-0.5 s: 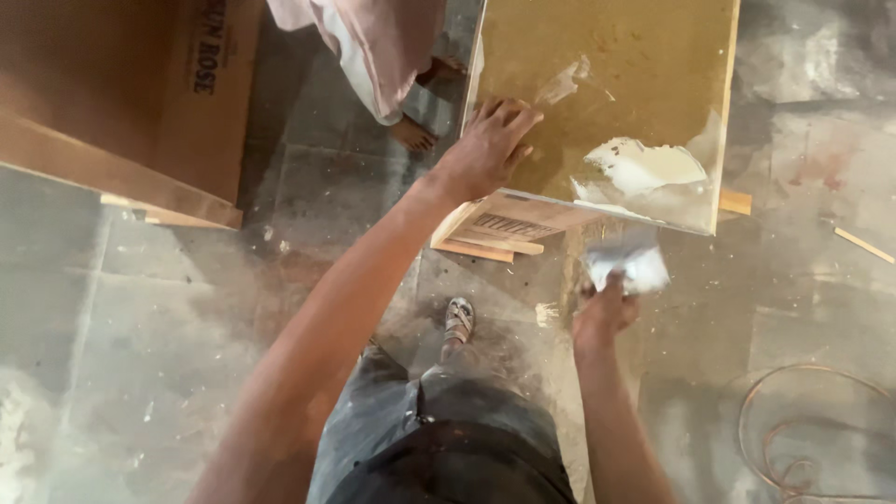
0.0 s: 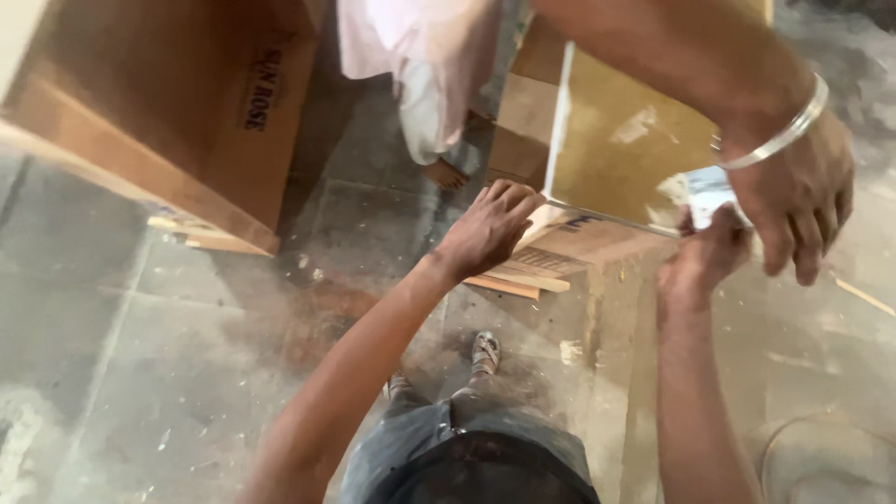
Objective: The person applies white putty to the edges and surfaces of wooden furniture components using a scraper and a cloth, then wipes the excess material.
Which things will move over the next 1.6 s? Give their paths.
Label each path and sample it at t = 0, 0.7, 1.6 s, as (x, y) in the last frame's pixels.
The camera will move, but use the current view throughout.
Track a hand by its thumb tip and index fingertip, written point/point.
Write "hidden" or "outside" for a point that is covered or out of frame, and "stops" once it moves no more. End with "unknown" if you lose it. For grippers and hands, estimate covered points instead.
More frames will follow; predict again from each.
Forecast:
left hand: (524, 225)/(538, 199) (212, 271)/(234, 247) outside
right hand: (729, 207)/(733, 205) (235, 295)/(237, 275) outside

